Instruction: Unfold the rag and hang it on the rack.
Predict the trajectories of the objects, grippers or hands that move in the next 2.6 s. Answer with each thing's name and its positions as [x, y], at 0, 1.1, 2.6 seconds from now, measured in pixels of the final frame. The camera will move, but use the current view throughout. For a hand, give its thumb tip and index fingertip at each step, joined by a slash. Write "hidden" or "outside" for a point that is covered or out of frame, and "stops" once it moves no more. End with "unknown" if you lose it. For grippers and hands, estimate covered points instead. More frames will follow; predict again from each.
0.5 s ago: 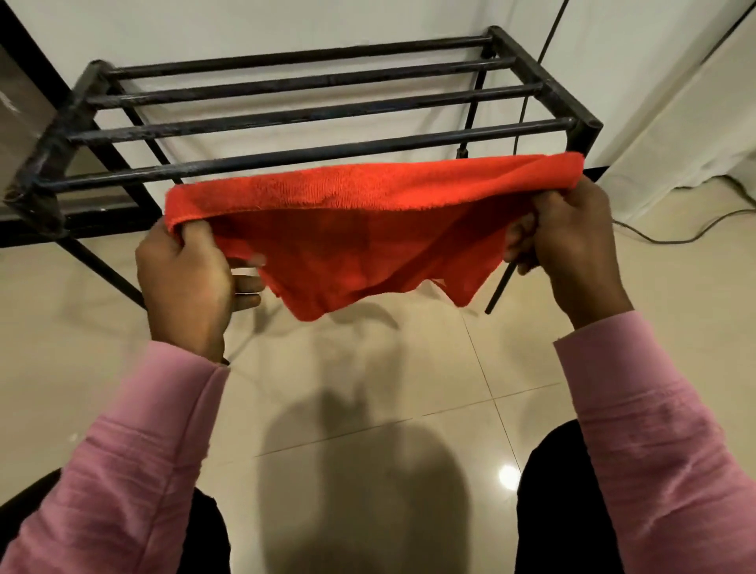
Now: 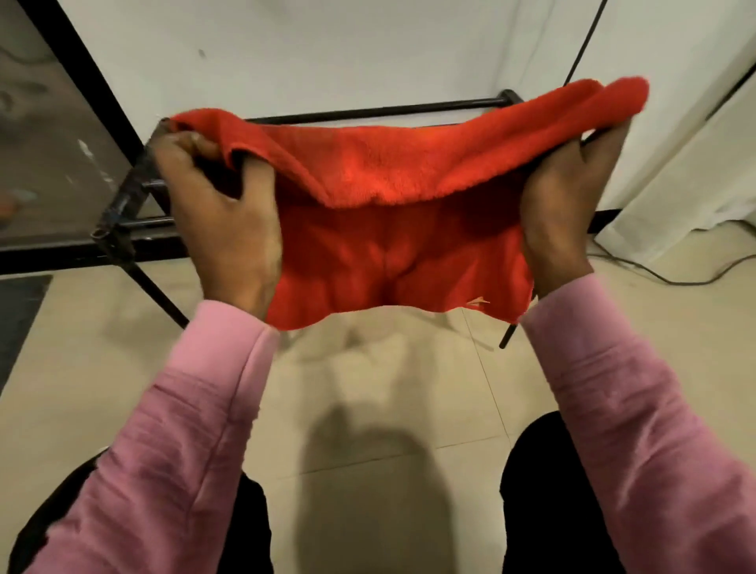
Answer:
red rag: [396, 213] [354, 226] [386, 206]
left hand: [245, 142]/[215, 143] [236, 195]/[224, 204] [387, 97]/[375, 71]
right hand: [560, 126]/[575, 101] [461, 166]/[482, 212] [465, 95]/[524, 55]

